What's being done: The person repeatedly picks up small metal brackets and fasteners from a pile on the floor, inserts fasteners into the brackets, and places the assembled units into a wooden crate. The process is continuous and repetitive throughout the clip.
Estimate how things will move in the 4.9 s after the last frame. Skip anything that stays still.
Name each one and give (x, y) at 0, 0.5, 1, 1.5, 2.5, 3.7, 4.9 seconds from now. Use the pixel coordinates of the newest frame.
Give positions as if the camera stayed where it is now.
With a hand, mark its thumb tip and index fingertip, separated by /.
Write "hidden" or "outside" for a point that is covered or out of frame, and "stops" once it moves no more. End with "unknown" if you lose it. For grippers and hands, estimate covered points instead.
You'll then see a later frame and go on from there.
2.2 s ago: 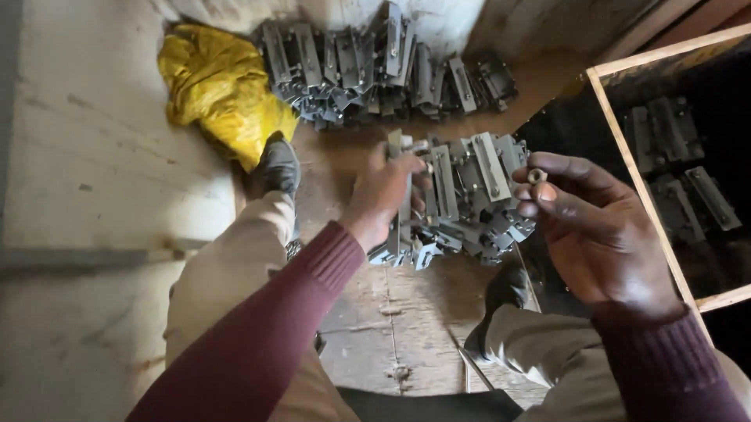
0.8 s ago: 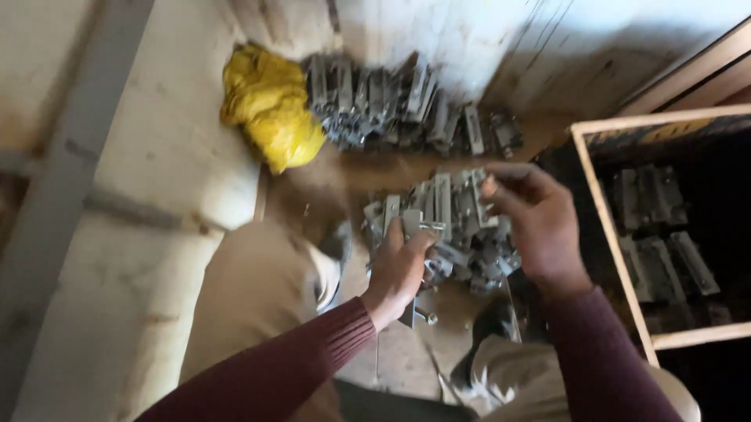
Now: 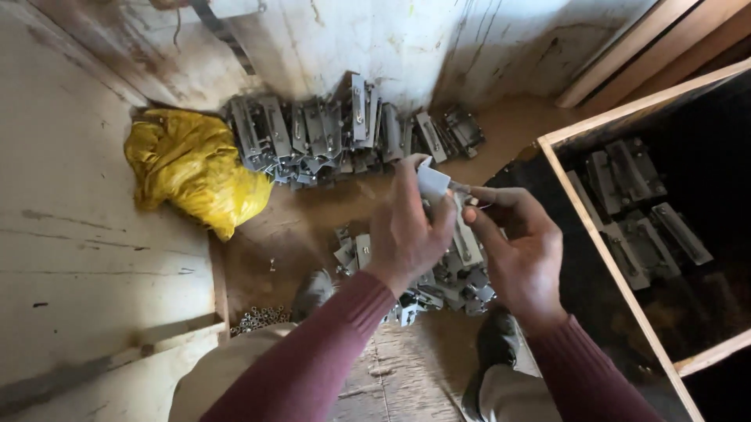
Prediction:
grey metal bracket with bolts: (431, 193) (442, 196) (441, 206) (458, 219) (444, 207) stops
small steel hex nut: (472, 200) (476, 195) (470, 203) (486, 220) (471, 213) stops
left hand: (449, 196)/(430, 160) (455, 200)/(437, 166) (457, 209)/(430, 172) (475, 228)/(449, 184) (454, 212)/(438, 180) (452, 222)/(437, 189) (454, 219)/(438, 188)
right hand: (453, 208)/(468, 187) (466, 199)/(473, 183) (478, 203)/(463, 200) (484, 193)/(486, 246) (478, 206)/(462, 207) (482, 203)/(458, 241) (485, 194)/(460, 221)

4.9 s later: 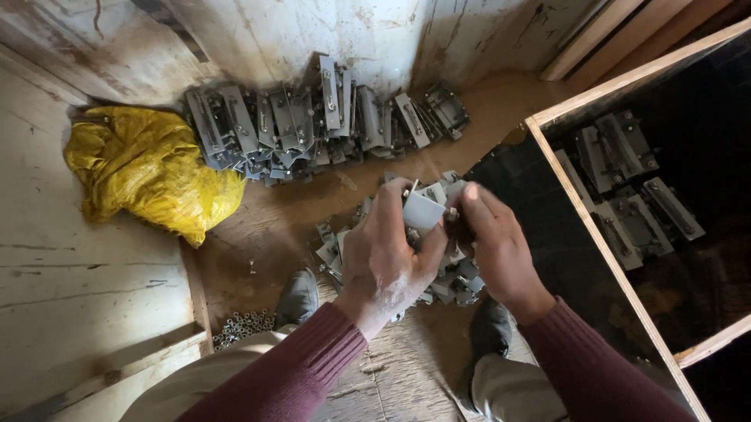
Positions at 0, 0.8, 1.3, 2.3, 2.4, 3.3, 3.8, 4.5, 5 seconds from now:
grey metal bracket with bolts: (422, 212) (422, 209) (422, 212) (362, 217) (363, 219) (364, 216) (382, 221) (380, 220) (372, 219)
left hand: (434, 218)/(414, 184) (437, 214)/(414, 186) (433, 218)/(415, 184) (372, 173)/(356, 173) (372, 173)/(357, 174) (367, 168)/(362, 174) (376, 161)/(384, 168) (373, 167)/(381, 170) (377, 176)/(371, 171)
right hand: (468, 187)/(443, 217) (449, 203)/(439, 213) (461, 193)/(440, 214) (409, 272)/(412, 251) (411, 262)/(417, 260) (421, 225)/(425, 231) (423, 224)/(422, 250) (407, 260)/(405, 228) (394, 281)/(399, 220)

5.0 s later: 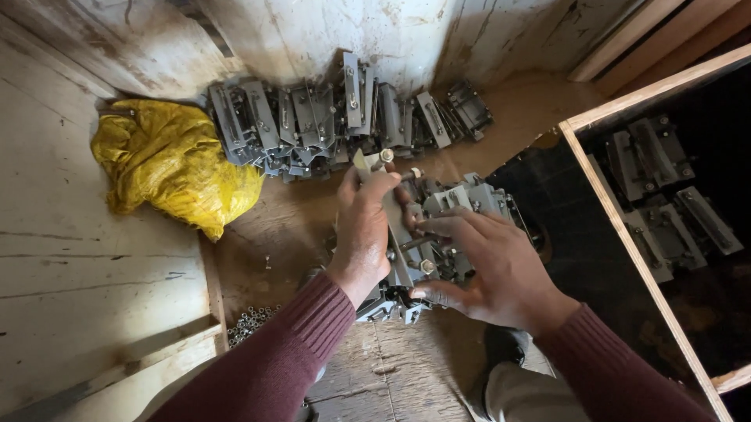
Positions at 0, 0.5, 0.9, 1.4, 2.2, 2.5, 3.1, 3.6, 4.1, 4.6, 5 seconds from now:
grey metal bracket with bolts: (391, 223) (409, 229) (423, 245) (423, 249) (396, 221) (399, 222) (402, 218) (410, 195) (403, 205) (369, 262) (379, 257)
left hand: (398, 179)/(391, 173) (416, 183)/(418, 179) (442, 196)/(450, 196) (459, 210)/(453, 211) (415, 179)/(407, 176) (412, 178)/(401, 178) (412, 174)/(404, 175) (422, 144)/(427, 160) (416, 190)/(390, 181) (379, 249)/(362, 252) (398, 287)/(366, 259)
right hand: (413, 289)/(420, 225) (464, 209)/(464, 178) (453, 218)/(464, 197) (460, 227)/(471, 218) (424, 279)/(425, 241) (406, 297)/(426, 244) (398, 281)/(430, 243) (412, 255)/(441, 207) (478, 206)/(497, 145) (469, 209)/(481, 166) (462, 215)/(469, 178)

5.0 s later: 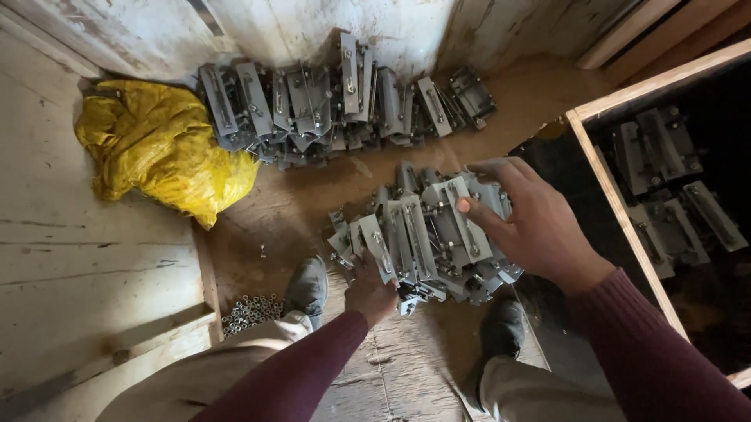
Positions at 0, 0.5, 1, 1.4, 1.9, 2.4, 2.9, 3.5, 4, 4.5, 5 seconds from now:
grey slotted metal bracket with bolts: (350, 73) (350, 73) (350, 73) (350, 73) (352, 75) (380, 127) (433, 190) (460, 163) (473, 176) (455, 178) (465, 181)
left hand: (395, 277)/(363, 249) (422, 228)/(404, 211) (349, 165)/(349, 160) (346, 183)/(355, 174) (349, 180)/(361, 183) (272, 124)/(332, 137) (389, 141)/(468, 162) (489, 167)/(469, 156) (507, 182)/(473, 153) (475, 176)/(464, 163) (480, 184)/(470, 166)
right hand: (461, 206)/(470, 168) (447, 211)/(454, 171) (409, 221)/(409, 191) (352, 94)/(360, 94) (356, 67)/(375, 67) (405, 172)/(394, 135) (483, 208)/(457, 222) (502, 199)/(518, 162) (507, 180)/(479, 215) (478, 200)/(481, 198) (477, 198)/(475, 202)

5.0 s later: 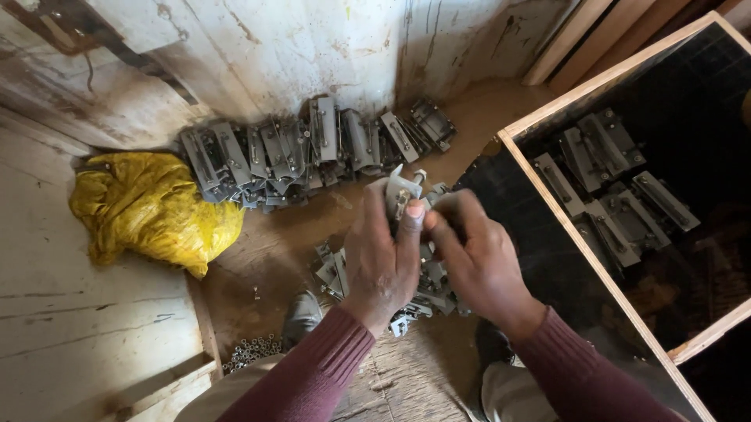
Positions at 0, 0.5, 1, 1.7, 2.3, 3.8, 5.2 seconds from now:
grey slotted metal bracket with bolts: (404, 204) (405, 206) (410, 213) (422, 235) (428, 237) (367, 233) (361, 220)
left hand: (415, 205)/(412, 190) (419, 205)/(410, 192) (414, 205)/(424, 210) (417, 195)/(447, 222) (421, 202)/(456, 224) (320, 183)/(365, 196) (354, 180)/(357, 195)
right hand: (423, 217)/(425, 220) (417, 217)/(429, 214) (448, 198)/(442, 176) (454, 187)/(441, 206) (467, 181)/(448, 228) (401, 269)/(407, 246) (406, 245)/(432, 252)

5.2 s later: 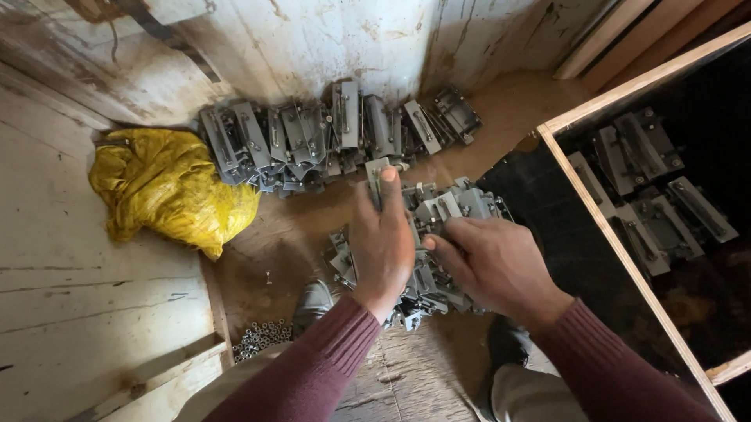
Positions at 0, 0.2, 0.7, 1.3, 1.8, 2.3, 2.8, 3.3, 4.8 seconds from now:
grey slotted metal bracket with bolts: (391, 215) (387, 214) (387, 214) (393, 214) (422, 223) (504, 213) (525, 246) (507, 224) hidden
left hand: (385, 172)/(382, 187) (382, 170)/(365, 189) (382, 172)/(371, 187) (393, 170)/(386, 188) (412, 175)/(405, 204) (409, 181)/(436, 204) (408, 191)/(441, 220) (448, 211)/(464, 239) (350, 223)/(359, 234)
right hand: (433, 243)/(459, 251) (431, 255)/(441, 246) (431, 244)/(456, 258) (437, 235)/(458, 253) (412, 255)/(429, 217) (477, 237)/(504, 205) (514, 257)/(534, 258) (488, 244)/(538, 231) (221, 168)/(236, 149)

